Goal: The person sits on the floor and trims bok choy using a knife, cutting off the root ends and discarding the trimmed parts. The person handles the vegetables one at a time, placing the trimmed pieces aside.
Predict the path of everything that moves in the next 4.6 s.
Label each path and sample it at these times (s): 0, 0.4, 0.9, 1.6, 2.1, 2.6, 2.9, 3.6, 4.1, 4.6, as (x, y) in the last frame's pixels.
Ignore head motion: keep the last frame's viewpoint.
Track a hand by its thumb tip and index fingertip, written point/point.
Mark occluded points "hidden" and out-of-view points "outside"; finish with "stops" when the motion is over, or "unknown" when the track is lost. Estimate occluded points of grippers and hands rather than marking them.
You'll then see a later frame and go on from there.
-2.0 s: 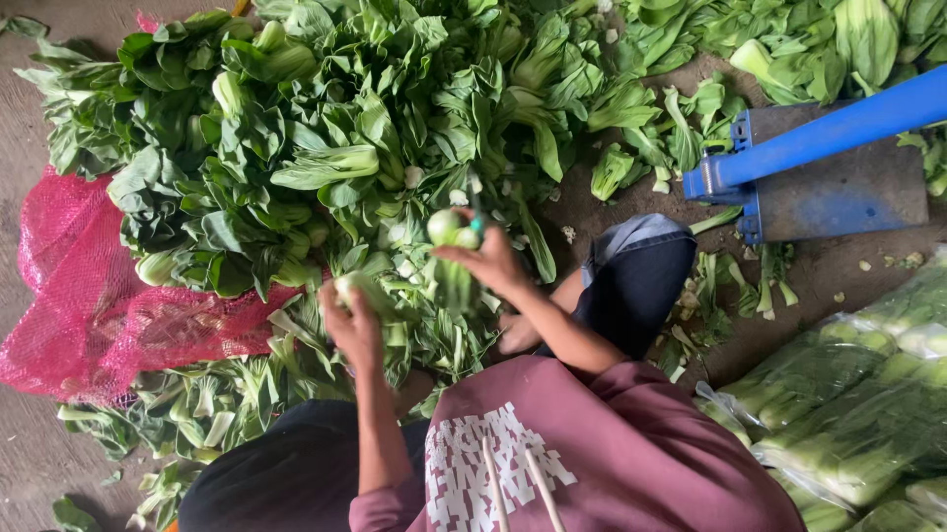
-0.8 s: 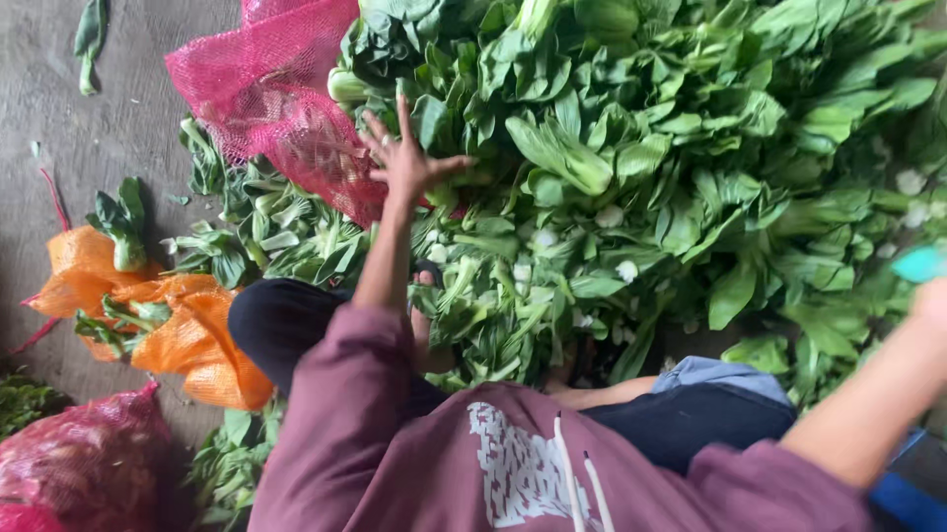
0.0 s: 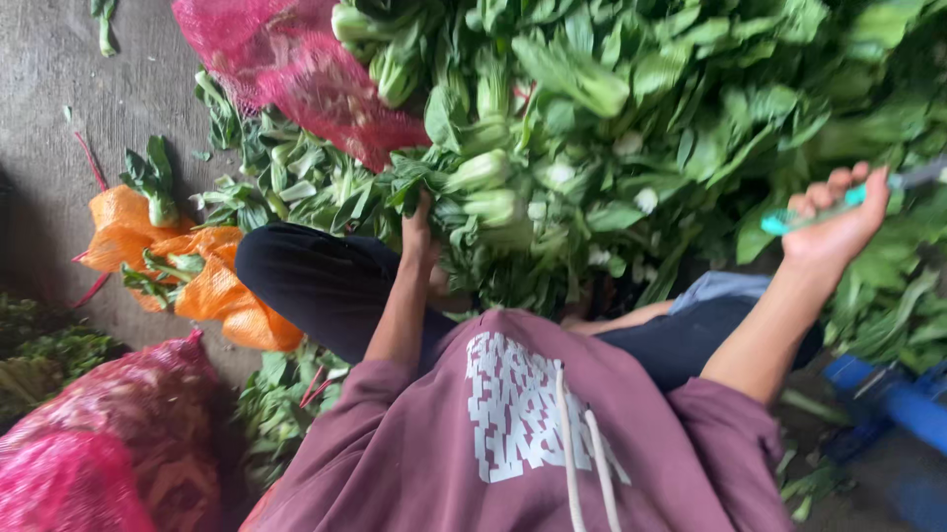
knife with teal handle: (855, 197) (820, 228) (720, 271) (538, 295) (587, 265) (785, 254) (651, 265) (536, 266) (615, 236) (677, 250)
bok choy head: (476, 173) (480, 189) (493, 197) (510, 277) (526, 270) (694, 276) (617, 275) (542, 287) (586, 269) (636, 270)
bok choy head: hidden hidden hidden hidden hidden (509, 207) (515, 216) (516, 253) (558, 253) (610, 248)
left hand: (426, 184)/(423, 170) (448, 174)/(374, 160) (502, 232)/(517, 191) (527, 307)/(520, 270) (524, 282)/(527, 250) (523, 243)/(527, 200) (516, 248)/(509, 190) (525, 283)/(513, 232) (543, 229)/(553, 202) (501, 234)/(471, 201)
right hand: (893, 166)/(866, 169) (840, 205)/(821, 201) (705, 265)/(692, 265) (555, 279)/(560, 291) (583, 266)/(582, 279) (746, 286)/(732, 249) (590, 283)/(628, 253) (542, 289)/(557, 261) (576, 278)/(592, 242) (613, 278)/(644, 250)

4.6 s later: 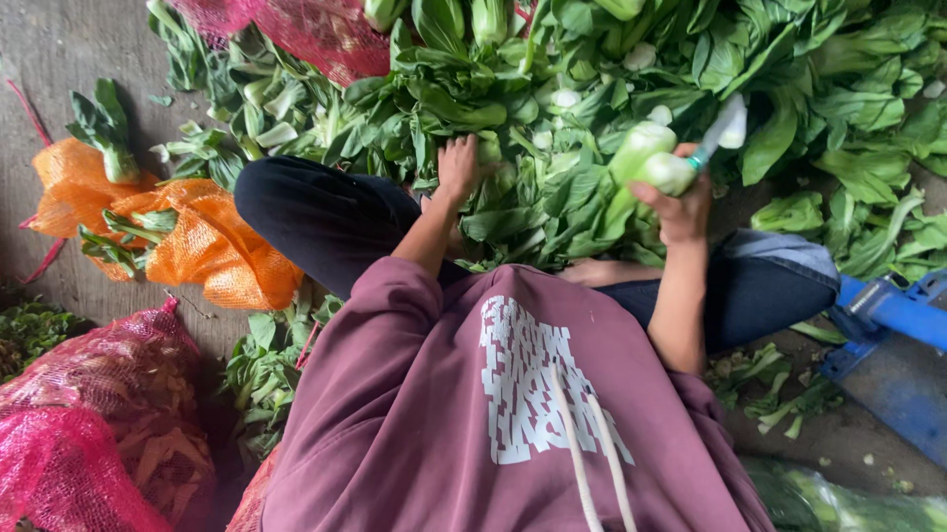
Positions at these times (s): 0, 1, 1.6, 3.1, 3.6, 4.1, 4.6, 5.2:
knife with teal handle: (704, 152) (592, 177) (602, 159) (687, 178) (545, 165) (637, 141) (723, 128) (627, 157)
bok choy head: (661, 177) (575, 192) (569, 182) hidden hidden hidden hidden hidden
bok choy head: (633, 157) (578, 169) (573, 143) hidden hidden hidden hidden hidden
bok choy head: (482, 152) (519, 167) (540, 172) hidden hidden hidden hidden hidden
bok choy head: hidden hidden hidden (619, 233) (550, 213) (611, 181) (651, 191) (592, 199)
bok choy head: hidden hidden hidden (500, 98) (515, 153) (515, 151) (631, 173) (582, 171)
bok choy head: hidden hidden hidden hidden hidden hidden (497, 133) (500, 91)
left hand: (509, 162)/(476, 128) (526, 191)/(505, 144) (531, 165)/(535, 139) (501, 107)/(507, 77) (524, 170)/(521, 143) (518, 169)/(511, 145) (519, 118)/(513, 110) (500, 119)/(501, 77)
right hand: (638, 188)/(668, 159) (557, 210)/(584, 172) (554, 191)/(586, 157) (640, 214)/(648, 180) (540, 208)/(551, 159) (593, 185)/(616, 143) (674, 167)/(656, 138) (582, 198)/(607, 163)

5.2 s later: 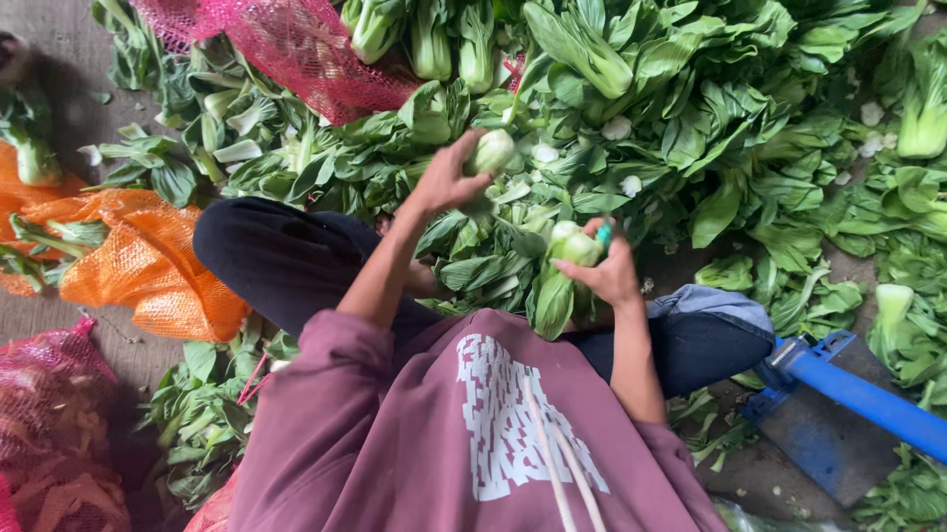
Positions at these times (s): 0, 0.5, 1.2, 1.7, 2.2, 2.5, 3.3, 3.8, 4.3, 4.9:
knife with teal handle: (604, 232) (529, 246) (586, 226) (789, 225) outside (727, 220) (508, 230) (547, 269) (636, 206) (577, 231)
bok choy head: (570, 266) (536, 272) (546, 256) (499, 244) hidden hidden hidden hidden hidden hidden
bok choy head: (562, 239) (527, 264) (537, 225) (499, 227) hidden hidden hidden hidden hidden hidden
bok choy head: (490, 154) (510, 225) (510, 241) (469, 233) hidden hidden hidden hidden hidden hidden
bok choy head: (418, 176) (418, 176) (418, 176) (418, 176) (424, 186) (420, 178) (492, 215) (534, 220) (589, 258) (563, 271)
bok choy head: hidden (417, 135) (417, 135) (417, 135) (417, 135) (417, 135) (417, 135) (417, 135) (433, 131) (517, 208)
left hand: (488, 182)/(491, 140) (518, 254)/(511, 206) (523, 259)/(529, 224) (460, 226)/(489, 224) (441, 188)/(434, 166) (430, 202)/(424, 153) (507, 244)/(483, 196) (521, 224)/(520, 191) (437, 136)/(428, 92) (527, 245)/(520, 185)
right hand: (561, 265)/(585, 234) (527, 286)/(543, 244) (542, 260)/(562, 221) (485, 281)/(501, 254) outside (708, 210)/(699, 201) (531, 218)/(532, 244) (547, 229)/(548, 218) (584, 257)/(600, 228) (549, 291)/(562, 246)

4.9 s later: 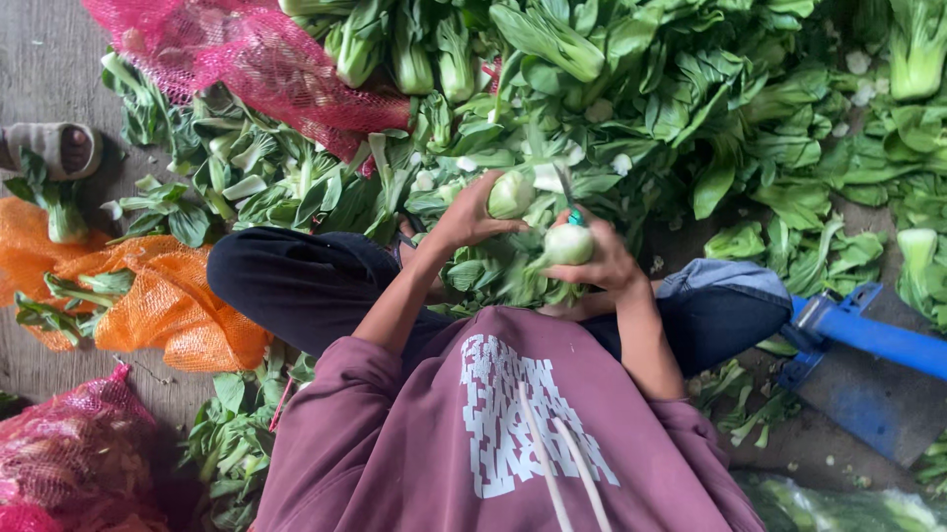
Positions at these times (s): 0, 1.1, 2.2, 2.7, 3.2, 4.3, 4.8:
knife with teal handle: (571, 207) (628, 217) hidden (931, 241) hidden (818, 221) (678, 183)
bok choy head: (564, 248) (612, 238) (497, 293) hidden hidden hidden hidden
bok choy head: (511, 194) (497, 209) (481, 276) hidden hidden hidden hidden
large bok choy head: hidden hidden hidden hidden hidden (445, 20) (366, 84)
left hand: (525, 230)/(511, 173) (506, 230)/(504, 203) (422, 193)/(419, 198) (466, 227)/(429, 205) (455, 205)/(420, 190) (451, 75)/(409, 75) (297, 163)/(323, 112)
right hand: (552, 269)/(559, 224) (586, 254)/(604, 220) (515, 277)/(497, 265) outside (918, 264)/(886, 267) (844, 214)/(822, 216) (669, 197)/(651, 183)

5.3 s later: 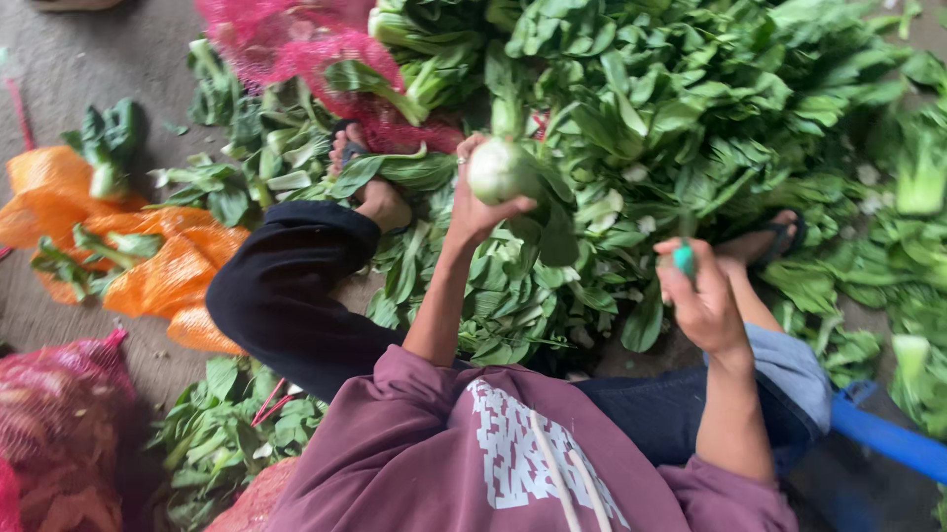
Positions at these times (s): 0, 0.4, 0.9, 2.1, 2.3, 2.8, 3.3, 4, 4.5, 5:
knife with teal handle: (684, 254) (593, 259) (670, 261) (736, 228) (728, 228) (628, 263) (607, 275) (608, 286) (593, 263) outside
large bok choy head: (507, 177) (580, 227) (583, 254) (660, 287) (654, 274) (605, 277) (611, 296) (613, 304) (532, 310) hidden
bok choy head: (506, 103) (506, 103) (506, 103) (506, 103) (495, 110) (555, 201) (577, 256) (573, 268) (495, 269) hidden
left hand: (535, 206)/(487, 139) (592, 265)/(583, 196) (594, 291)/(589, 224) (509, 138)/(529, 103) (512, 138)/(533, 107) (573, 229)/(564, 189) (571, 285)/(589, 239) (570, 298)/(589, 250) (525, 217)/(523, 228) (519, 206)/(493, 162)
right hand: (666, 267)/(660, 252) (633, 246)/(633, 258) (691, 240)/(685, 282) (725, 287)/(699, 244) (693, 288)/(686, 243) (591, 301)/(623, 248) (608, 314)/(628, 269) (612, 327)/(629, 281) (551, 300)/(554, 271) outside

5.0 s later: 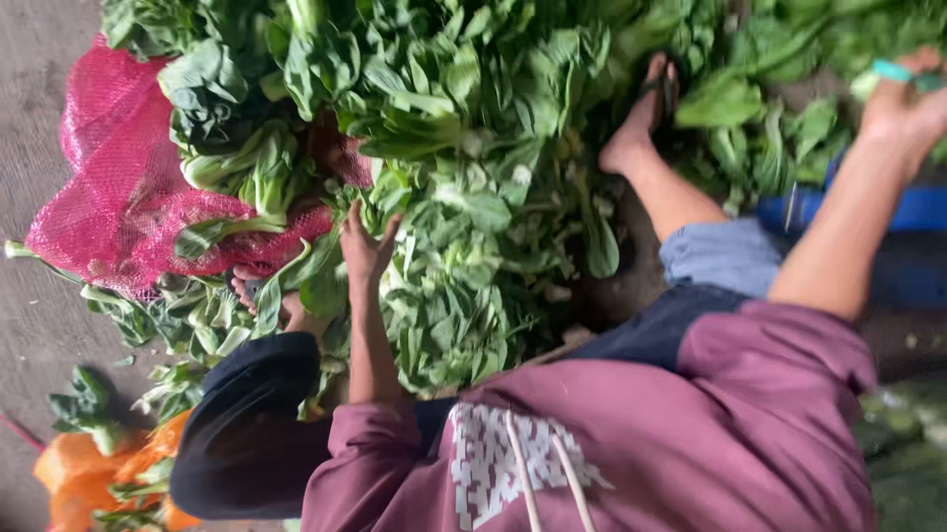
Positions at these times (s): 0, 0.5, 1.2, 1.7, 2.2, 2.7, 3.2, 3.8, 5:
knife with teal handle: (900, 72) (805, 145) hidden hidden hidden (689, 113) (648, 95) hidden (523, 72)
bunch of leafy bok choy: (241, 148) (241, 148) (216, 133) (210, 108) (202, 75) (342, 230) (294, 221) stops
bok choy head: hidden hidden hidden hidden hidden (394, 269) (393, 224) (391, 168) (376, 174)
left hand: (398, 218)/(351, 198) (358, 178)/(317, 167) (229, 114)/(210, 64) unknown
right hand: outside/(915, 31) (635, 40)/(625, 46) (603, 38)/(538, 45) (566, 24)/(526, 37) (523, 6)/(523, 21) (675, 80)/(710, 47) (522, 93)/(600, 48) (503, 78)/(606, 51) (520, 101)/(519, 96)

